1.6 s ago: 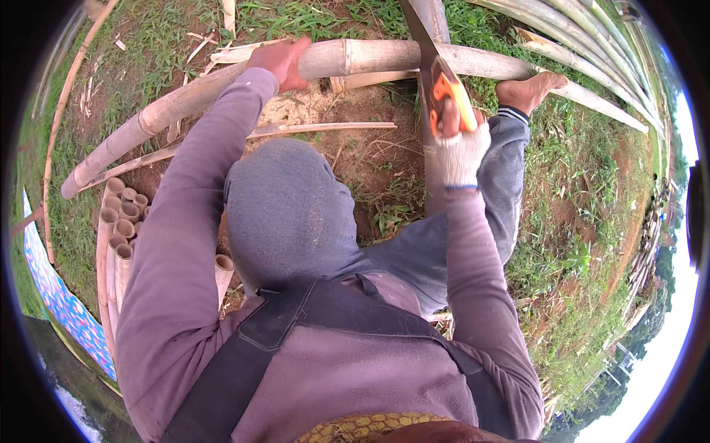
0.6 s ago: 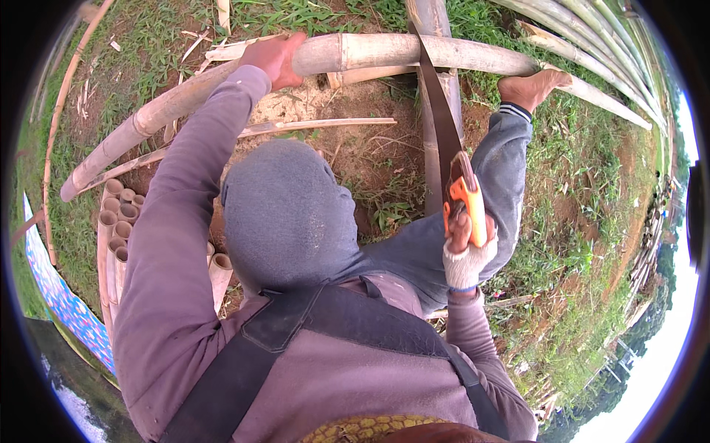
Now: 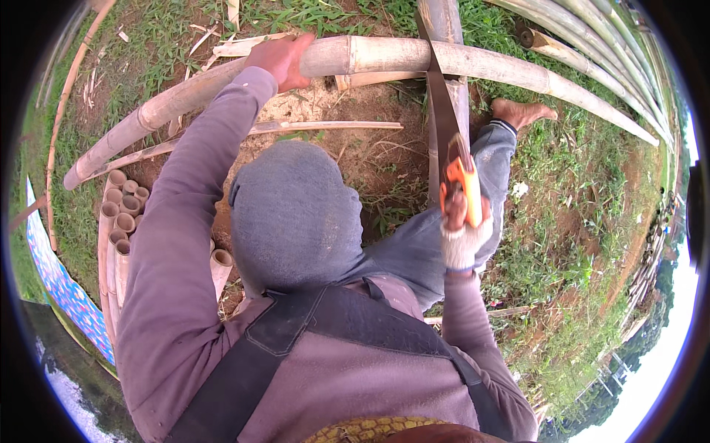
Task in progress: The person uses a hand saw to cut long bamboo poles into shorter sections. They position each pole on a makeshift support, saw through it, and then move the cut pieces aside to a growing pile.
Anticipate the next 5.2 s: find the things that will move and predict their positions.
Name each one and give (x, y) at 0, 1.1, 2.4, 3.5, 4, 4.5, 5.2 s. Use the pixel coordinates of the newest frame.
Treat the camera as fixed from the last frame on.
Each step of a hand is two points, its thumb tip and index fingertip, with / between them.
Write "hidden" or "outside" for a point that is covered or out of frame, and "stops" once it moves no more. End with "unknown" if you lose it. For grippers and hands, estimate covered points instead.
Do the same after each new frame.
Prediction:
hand saw with orange handle: (453, 144) (448, 147) (446, 57) (446, 59) (440, 72) (432, 100) (437, 73)
short thick bamboo section: (216, 83) (215, 82) (227, 76) (242, 73) (259, 63) (259, 61) (264, 57)
long bamboo pole: (549, 83) (550, 82) (561, 91) (550, 86) (492, 69) (478, 61) (488, 67)
right hand: (457, 192)/(460, 193) (453, 198)/(455, 197) (439, 71)/(446, 79) (439, 71)/(446, 81) (427, 99)/(440, 107) (422, 138)/(432, 142) (425, 104)/(435, 111)

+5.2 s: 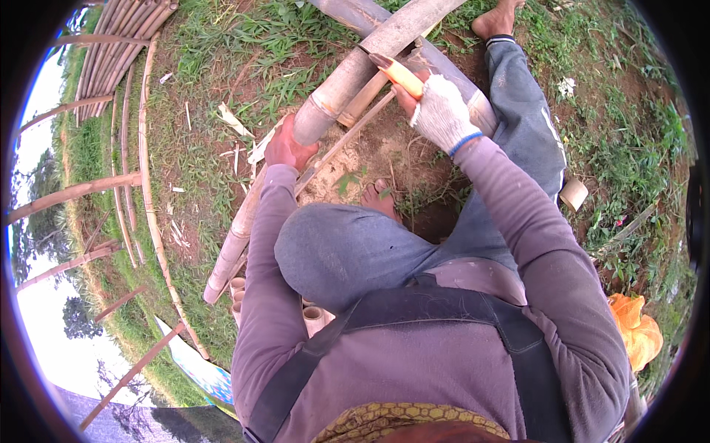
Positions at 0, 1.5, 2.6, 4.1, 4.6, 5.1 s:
hand saw with orange handle: (384, 64) (411, 127) stops
short thick bamboo section: (280, 150) (256, 223) (244, 350) (349, 371) (343, 365) (335, 383)
long bamboo pole: (427, 13) outside stops
left hand: (317, 147)/(293, 117) (340, 184)/(315, 146) (228, 346)/(228, 340) (340, 371)/(362, 382) (333, 365)/(354, 370) (338, 308)/(336, 301)
right hand: (398, 95)/(414, 91) (401, 75)/(392, 69) (333, 37)/(331, 50) (458, 102)/(454, 94) (460, 108)/(451, 104) (452, 67)/(451, 61)

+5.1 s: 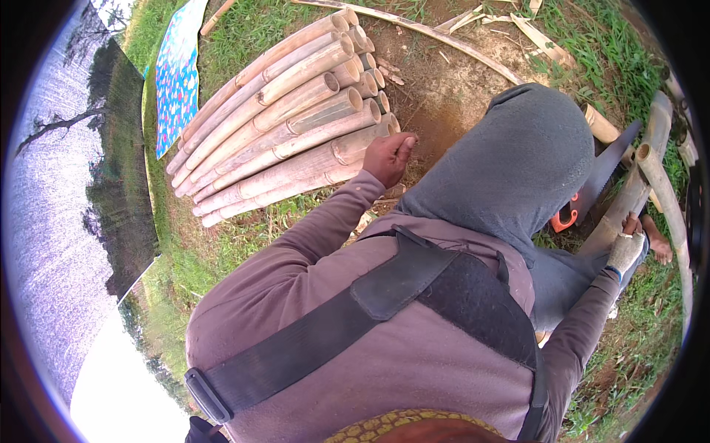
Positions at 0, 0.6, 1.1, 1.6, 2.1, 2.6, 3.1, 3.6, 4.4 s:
long bamboo pole: (679, 227) (679, 227) (684, 241) (681, 258) (680, 228) (647, 166) (641, 164) (645, 167) (632, 152)
left hand: (409, 140)/(411, 134) (626, 102)/(624, 83) (645, 171)/(662, 157) (649, 203)/(662, 182) (580, 92)/(606, 73) (411, 7)/outside outside (576, 107)/(602, 81) (541, 80)/(565, 57)
right hand: (630, 215)/(630, 212) (615, 254)/(627, 261) (614, 250)/(628, 263) (608, 253)/(625, 265) (610, 252)/(627, 265) (610, 254)/(627, 268) (608, 250)/(623, 260) stops

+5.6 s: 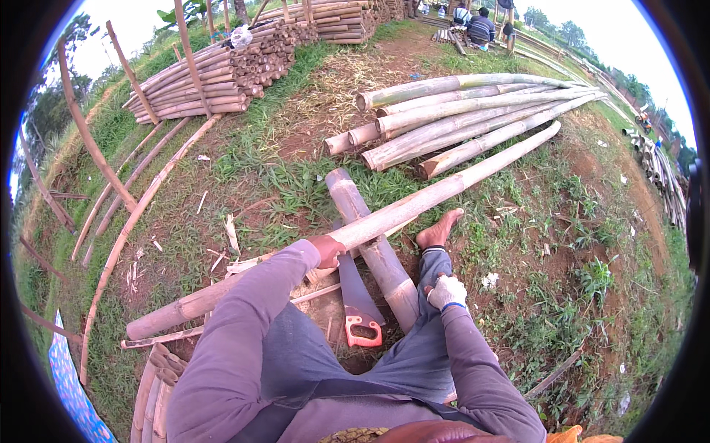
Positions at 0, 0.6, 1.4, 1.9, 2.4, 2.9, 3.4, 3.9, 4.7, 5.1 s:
long bamboo pole: (355, 234) (355, 236) (327, 254) (327, 254) (327, 254) (327, 254) (327, 254) (306, 257) (339, 260) (364, 245)
thin split bamboo strip: (200, 330) (200, 330) (200, 330) (244, 310) (213, 324) (198, 322) (218, 300) (217, 290) (273, 247) (286, 251)
left hand: (336, 266)/(343, 254) (336, 264)/(343, 251) (288, 329)/(283, 315) (279, 310)/(285, 301) (294, 322)/(293, 319) (312, 309)/(313, 298) (314, 284)/(304, 270) (317, 268)/(306, 259) (344, 264)/(340, 227) (356, 253)/(350, 228)
right hand: (428, 290)/(443, 276) (430, 288)/(445, 278) (383, 311)/(380, 297) (361, 333)/(362, 326) (345, 315)/(337, 292) (358, 289)/(347, 275) (398, 241)/(390, 229) (411, 215)/(401, 202) (389, 228)/(383, 212) (369, 319)/(367, 309)

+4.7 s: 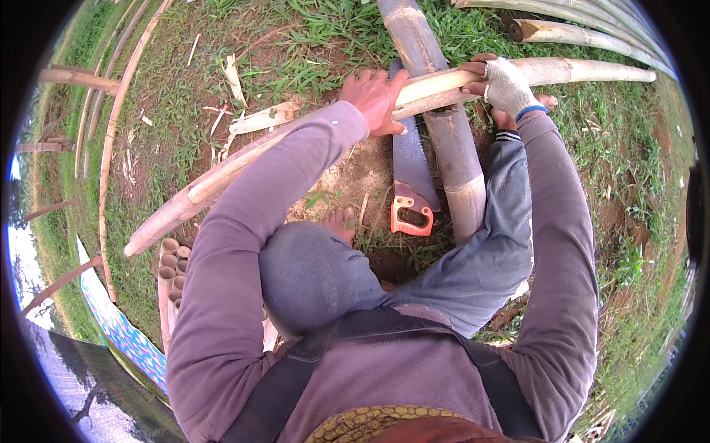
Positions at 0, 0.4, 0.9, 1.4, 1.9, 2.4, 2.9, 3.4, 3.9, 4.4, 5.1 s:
hand saw with orange handle: (410, 166) (410, 166) (409, 170) (458, 259) (490, 231) (465, 178) (461, 174) (452, 153) (452, 157) (448, 134) (444, 132)
long bamboo pole: (383, 105) (421, 91) (392, 94) (385, 94) (387, 92) (388, 100) (387, 104) (393, 103) (391, 107) (374, 118) (361, 116)
thin split bamboo strip: (288, 133) (299, 130) (264, 148) (258, 148) (261, 147) (264, 150) (266, 154) (271, 152) (267, 162) (266, 222) (262, 216)
left hand: (400, 130)/(399, 75) (417, 115)/(411, 76) (323, 148)/(322, 104) (311, 149)/(312, 104) (311, 148)/(311, 107) (314, 152)/(313, 110) (315, 153)/(313, 111) (316, 152)/(316, 110) (319, 149)/(318, 108) (328, 201)/(335, 176) (297, 153)/(297, 108)
right hand: (470, 91)/(464, 66) (419, 209)/(418, 193) (401, 235)/(404, 218) (460, 296)/(472, 286) (488, 277)/(492, 260) (465, 223)/(480, 210) (464, 213)/(477, 201) (459, 195)/(468, 190) (456, 201)/(465, 197) (453, 178)/(466, 173) (462, 172)/(472, 151)

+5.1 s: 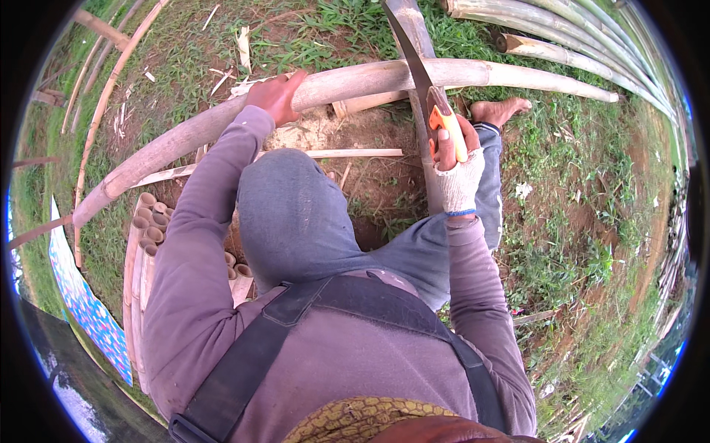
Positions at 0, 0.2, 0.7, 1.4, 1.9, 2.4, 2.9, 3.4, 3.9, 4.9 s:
hand saw with orange handle: (429, 94) (425, 91) (441, 155) (438, 149) (430, 106) (437, 143) (438, 92) (432, 73) (430, 65) (432, 79)
left hand: (293, 113)/(302, 73) (291, 116)/(303, 70) (318, 105)/(333, 66) (318, 104)/(334, 67) (324, 99)/(339, 63) (318, 107)/(326, 69) stops
right hand: (442, 130)/(451, 118) (438, 131)/(448, 117) (457, 204)/(468, 182) (453, 190)/(459, 173) (444, 138)/(456, 122) (446, 194)/(459, 176) (443, 136)/(453, 118) (437, 109)/(446, 96) (432, 106)/(440, 93) (441, 124)/(449, 108)

